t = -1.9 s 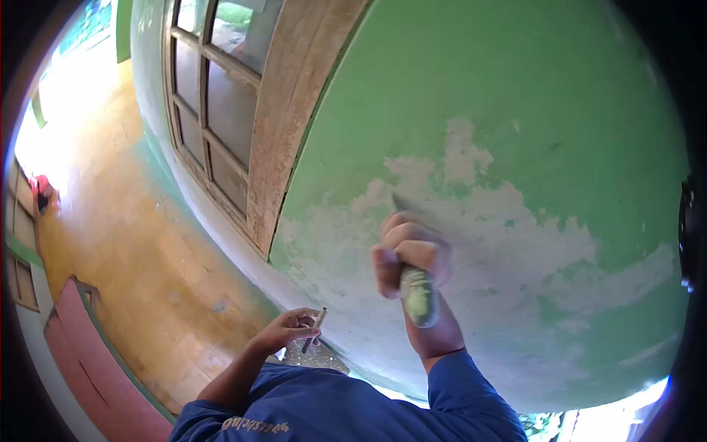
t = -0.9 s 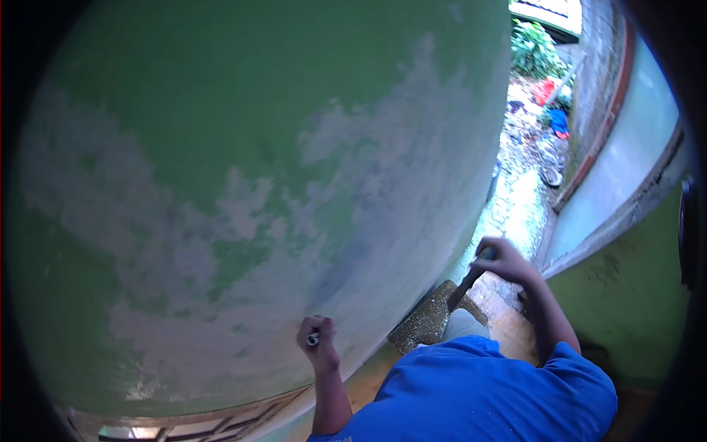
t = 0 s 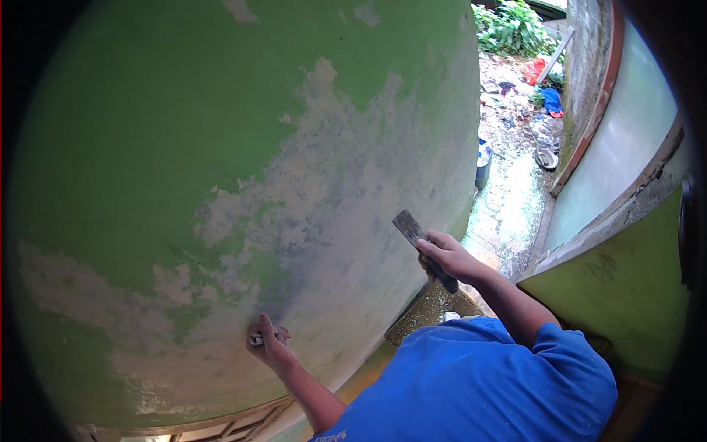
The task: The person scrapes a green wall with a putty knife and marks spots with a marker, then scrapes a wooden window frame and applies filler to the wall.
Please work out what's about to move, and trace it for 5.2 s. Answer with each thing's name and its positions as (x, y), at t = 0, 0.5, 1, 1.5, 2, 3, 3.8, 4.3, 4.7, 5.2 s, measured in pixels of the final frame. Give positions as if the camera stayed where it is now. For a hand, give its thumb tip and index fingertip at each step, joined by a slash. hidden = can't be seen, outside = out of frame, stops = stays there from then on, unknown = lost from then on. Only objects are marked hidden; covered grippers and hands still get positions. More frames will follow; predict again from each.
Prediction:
putty knife: (424, 250) (401, 224) (394, 214) (406, 263) (408, 265) (387, 255) (404, 274) (403, 273) (394, 256) (408, 232)
right hand: (419, 242)/(424, 253) (391, 212)/(402, 227) (382, 199)/(393, 216) (396, 253)/(404, 264) (395, 250)/(404, 266) (370, 240)/(383, 258) (389, 263)/(400, 280) (388, 260)/(398, 277) (382, 239)/(389, 254) (397, 214)/(405, 235)

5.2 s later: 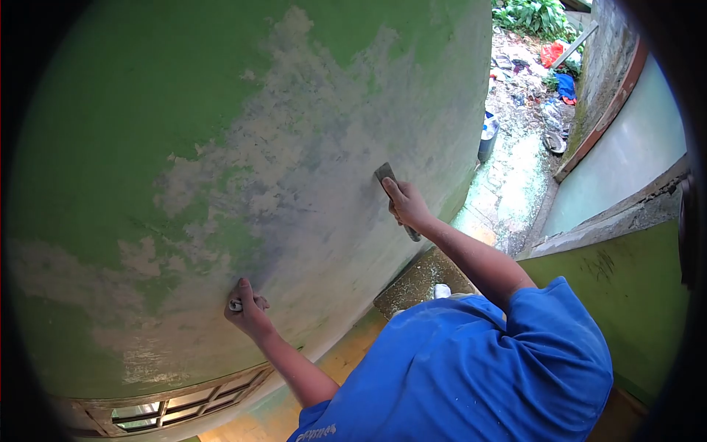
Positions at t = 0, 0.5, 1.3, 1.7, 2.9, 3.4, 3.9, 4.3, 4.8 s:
putty knife: (398, 201) (398, 199) (422, 224) (414, 209) (404, 201) (417, 234) (438, 248) (416, 215) (438, 252)
right hand: (387, 181)/(394, 203) (385, 173)/(391, 198) (405, 197)/(416, 221) (404, 187)/(409, 211) (389, 174)/(397, 204) (403, 213)/(412, 235) (423, 233)/(432, 251) (404, 197)/(413, 217) (426, 240)/(436, 256)

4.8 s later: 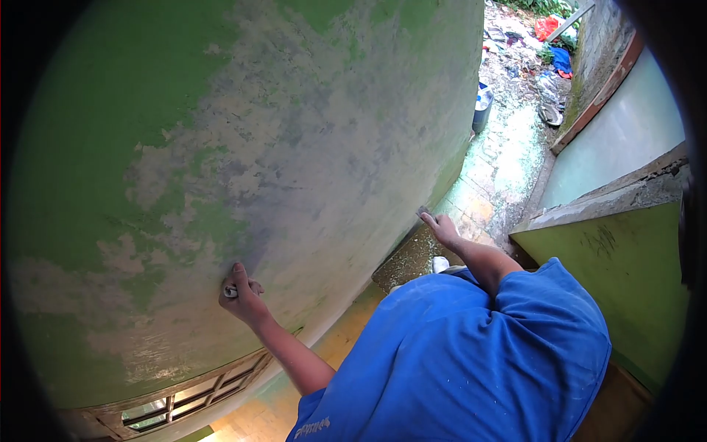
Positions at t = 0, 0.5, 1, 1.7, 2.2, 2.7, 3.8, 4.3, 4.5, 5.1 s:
putty knife: (434, 225) (419, 218) (389, 216) (388, 215) (389, 214) (398, 220) (364, 229) (347, 234) (379, 265) (354, 289)
small marker: (230, 291) (231, 291) (230, 290) (231, 290) (232, 289) (232, 289) (216, 320) (196, 340) (198, 340) (203, 339)
left hand: (235, 263)/(246, 286) (236, 263)/(247, 286) (234, 262)/(245, 285) (239, 264)/(248, 287) (236, 263)/(247, 286) (238, 262)/(249, 283) (217, 299)/(230, 315) (195, 320)/(207, 334) (198, 321)/(210, 337) (204, 323)/(215, 336)
right hand: (422, 213)/(432, 229) (405, 208)/(417, 221) (378, 211)/(388, 219) (377, 210)/(389, 219) (376, 207)/(388, 214) (380, 213)/(391, 217) (349, 221)/(362, 233) (330, 220)/(344, 236) (362, 245)/(374, 261) (343, 266)/(352, 282)

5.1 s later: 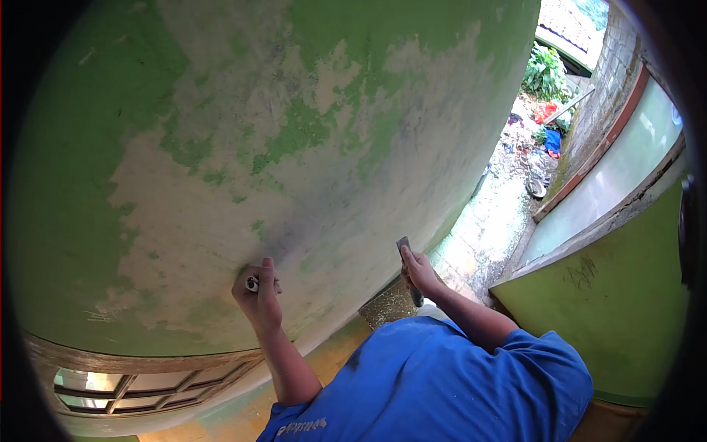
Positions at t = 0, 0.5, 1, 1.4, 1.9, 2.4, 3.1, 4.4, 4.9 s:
putty knife: (410, 272) (415, 274) (428, 259) (446, 227) (470, 198) (510, 148) (549, 84) (548, 63) (543, 80)
small marker: (252, 284) (256, 281) (361, 259) (419, 226) (422, 196) (432, 199) (376, 185) (362, 194) (366, 192)
left hand: (265, 260)/(270, 283) (268, 258)/(274, 279) (380, 250)/(376, 257) (440, 225)/(434, 224) (440, 189)/(436, 192) (449, 192)/(446, 195) (386, 165)/(388, 183) (371, 173)/(369, 186) (372, 169)/(367, 182)
right hand: (405, 247)/(406, 266) (409, 253)/(410, 270) (415, 253)/(422, 266) (444, 230)/(444, 241) (494, 202)/(482, 195) (503, 150)/(504, 149) (550, 95)/(554, 93) (540, 52)/(546, 63) (539, 83)/(545, 89)

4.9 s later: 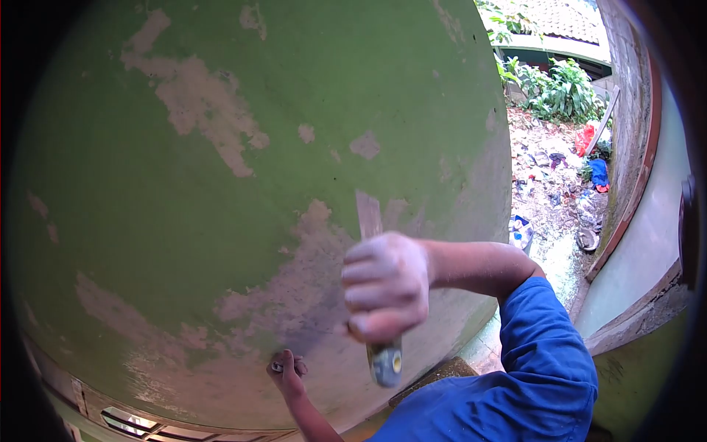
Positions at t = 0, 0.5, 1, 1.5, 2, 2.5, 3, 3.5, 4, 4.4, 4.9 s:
putty knife: (378, 290) (373, 231) (380, 267) (383, 240) (379, 213) (380, 253) (377, 234) (372, 228) (380, 239) (383, 263) (375, 215)
right hand: (343, 315)/(375, 308) (337, 227)/(365, 231) (343, 284)/(377, 277) (344, 240)/(379, 235) (343, 204)/(373, 207) (341, 247)/(372, 242) (336, 239)/(376, 231) (333, 249)/(371, 233) (340, 250)/(378, 237) (339, 289)/(380, 271) (337, 222)/(369, 214)

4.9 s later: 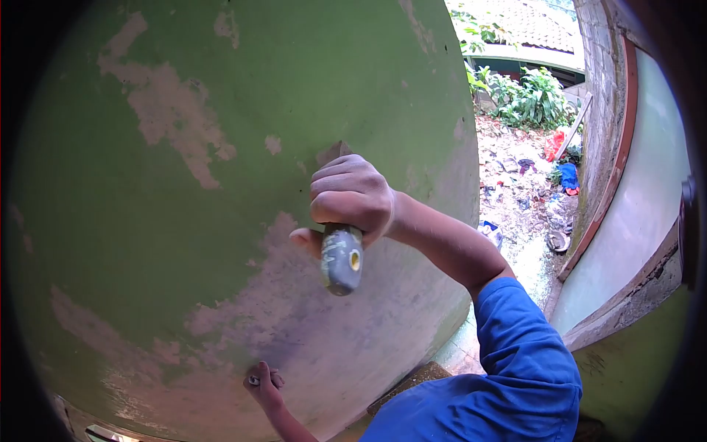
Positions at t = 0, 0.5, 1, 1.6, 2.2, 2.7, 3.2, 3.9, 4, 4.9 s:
putty knife: (341, 227) (352, 276) (338, 230) (344, 253) (347, 283) (342, 241) (345, 255) (333, 235) (340, 248) (352, 318)
right hand: (303, 234)/(335, 225) (310, 300)/(352, 277) (298, 236)/(338, 228) (304, 259)/(341, 252) (307, 287)/(341, 279) (304, 239)/(334, 237) (305, 259)/(337, 254) (292, 230)/(326, 232) (301, 241)/(332, 242) (325, 328)/(342, 312)

